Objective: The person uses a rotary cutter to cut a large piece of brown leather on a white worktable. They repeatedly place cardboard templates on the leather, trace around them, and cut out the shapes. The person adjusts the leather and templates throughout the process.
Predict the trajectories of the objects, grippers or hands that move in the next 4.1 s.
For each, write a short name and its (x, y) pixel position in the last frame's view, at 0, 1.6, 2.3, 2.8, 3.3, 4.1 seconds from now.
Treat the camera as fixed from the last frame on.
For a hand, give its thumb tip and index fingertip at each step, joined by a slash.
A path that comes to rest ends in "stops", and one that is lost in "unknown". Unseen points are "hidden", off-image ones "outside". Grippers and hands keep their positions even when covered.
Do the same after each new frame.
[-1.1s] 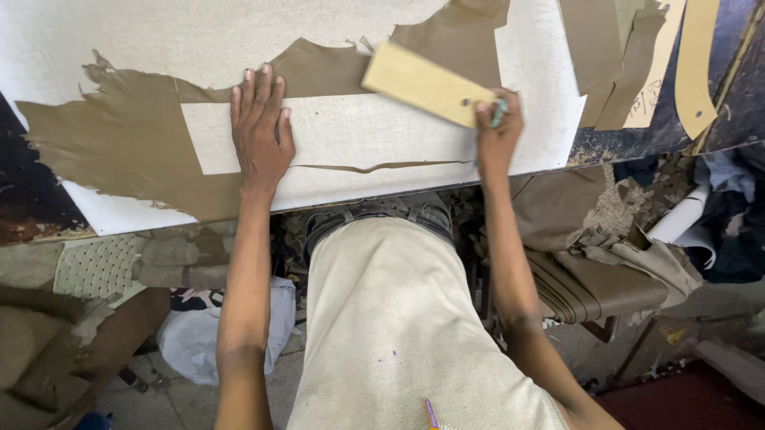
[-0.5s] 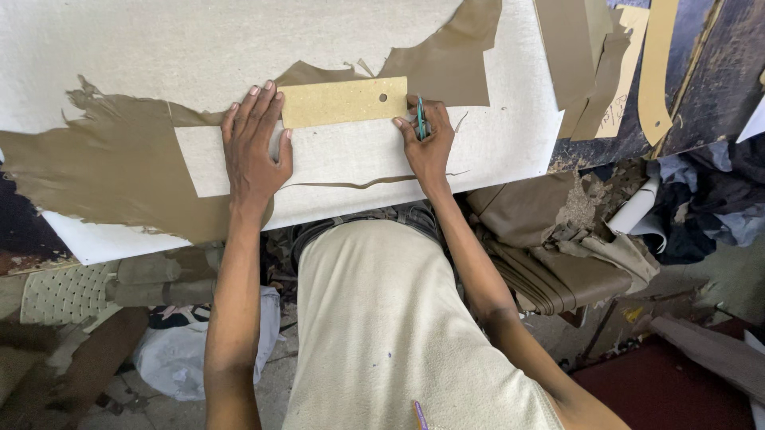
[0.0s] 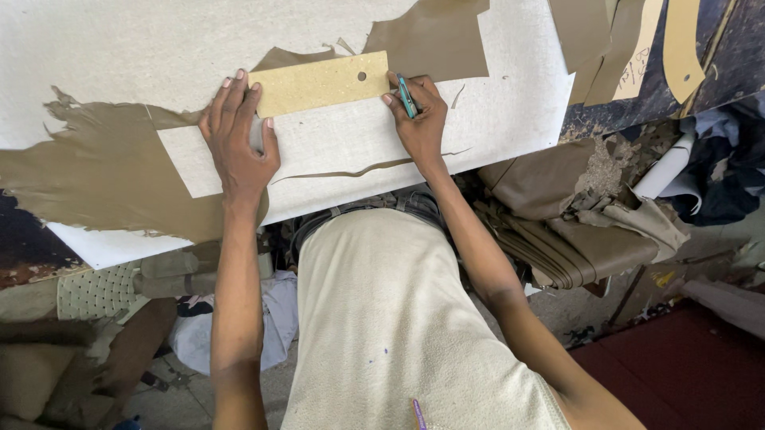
rectangular cardboard template with a hole: (319, 84) (327, 89) (330, 85) (333, 88) (337, 91) (358, 165)
teal cutter: (406, 97) (414, 61) (400, 149) (274, 132) (331, 175) (372, 56)
left hand: (266, 123)/(257, 88) (372, 130)/(361, 82) (319, 118)/(358, 75) unknown
right hand: (384, 99)/(389, 76) (434, 79)/(419, 58) (399, 161)/(401, 142) (270, 120)/(262, 93) (340, 184)/(335, 170) (371, 70)/(382, 60)

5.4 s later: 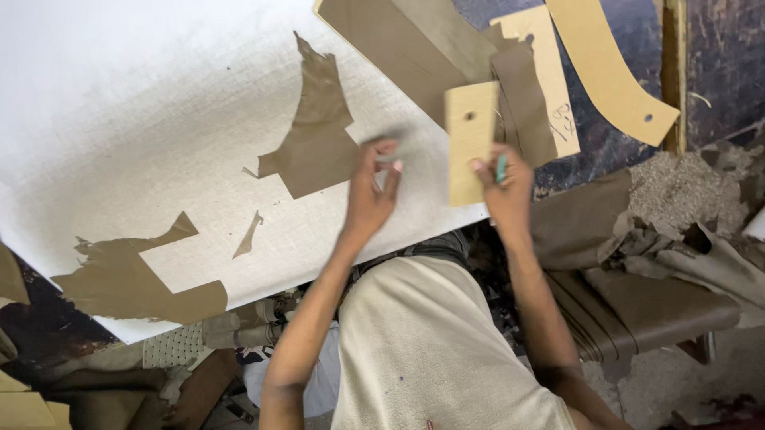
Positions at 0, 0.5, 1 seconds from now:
rectangular cardboard template with a hole: (471, 143) (521, 103) (521, 103)
teal cutter: (501, 167) (515, 146) (526, 157)
right hand: (473, 162)/(477, 148) (510, 123)/(499, 122) (508, 135)/(497, 132)

